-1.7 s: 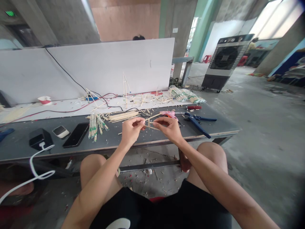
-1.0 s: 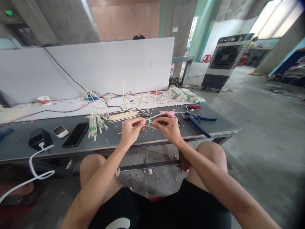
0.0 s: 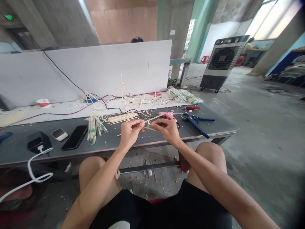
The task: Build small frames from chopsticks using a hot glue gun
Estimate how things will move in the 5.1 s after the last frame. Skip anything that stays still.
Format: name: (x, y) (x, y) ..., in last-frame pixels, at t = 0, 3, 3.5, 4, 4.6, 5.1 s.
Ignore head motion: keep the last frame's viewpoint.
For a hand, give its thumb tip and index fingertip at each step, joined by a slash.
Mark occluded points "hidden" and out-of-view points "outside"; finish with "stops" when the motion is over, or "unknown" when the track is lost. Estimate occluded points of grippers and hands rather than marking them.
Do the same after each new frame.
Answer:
A-shaped chopstick frame: (148, 124) (118, 115) (113, 116) (110, 116) stops
left hand: (145, 123)/(145, 122) (113, 112)/(112, 113) (108, 113)/(109, 115) (105, 111)/(108, 115) (103, 112)/(106, 116) (105, 113)/(105, 115)

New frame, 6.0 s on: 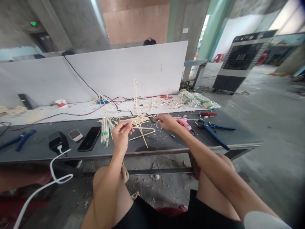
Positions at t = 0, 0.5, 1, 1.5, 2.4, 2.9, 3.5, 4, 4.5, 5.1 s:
A-shaped chopstick frame: (137, 125) (144, 131) (150, 129) (149, 130) (157, 130) (161, 132) (162, 133) (163, 133) (155, 132) (155, 139)
pink hot glue gun: (183, 122) (182, 120) (197, 112) (192, 118) (180, 125) (190, 128) (190, 128) (190, 128) (182, 126) (183, 116)
left hand: (133, 123)/(132, 122) (142, 129)/(141, 127) (147, 127)/(146, 124) (146, 127)/(145, 125) (153, 130)/(152, 129) (158, 131)/(157, 130) (160, 134)/(156, 132) (160, 134)/(156, 132) (152, 129)/(152, 130) (147, 136)/(146, 133)
right hand: (158, 122)/(155, 121) (183, 123)/(185, 124) (197, 112)/(197, 115) (184, 124)/(184, 126) (178, 123)/(181, 126) (168, 133)/(166, 131) (166, 135)/(165, 134) (165, 136)/(164, 134) (184, 124)/(192, 131) (183, 122)/(185, 121)

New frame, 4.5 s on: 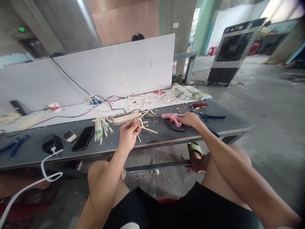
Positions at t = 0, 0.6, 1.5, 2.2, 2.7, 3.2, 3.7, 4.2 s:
A-shaped chopstick frame: (142, 124) (140, 130) (141, 124) (137, 124) (137, 124) (137, 123) (135, 125) (131, 124)
pink hot glue gun: (173, 118) (172, 108) (170, 112) (175, 111) (174, 111) (174, 111) (169, 114) (174, 116)
left hand: (139, 121)/(140, 123) (131, 127)/(132, 125) (137, 121)/(137, 121) (134, 120)/(133, 120) (134, 121)/(133, 119) (134, 120)/(133, 119) (132, 119)/(133, 120) (126, 120)/(127, 120)
right hand: (175, 116)/(184, 123) (173, 114)/(176, 112) (162, 116)/(165, 117) (166, 119)/(172, 120) (167, 119)/(173, 120) (166, 120)/(171, 121) (164, 119)/(169, 118) (158, 117)/(156, 118)

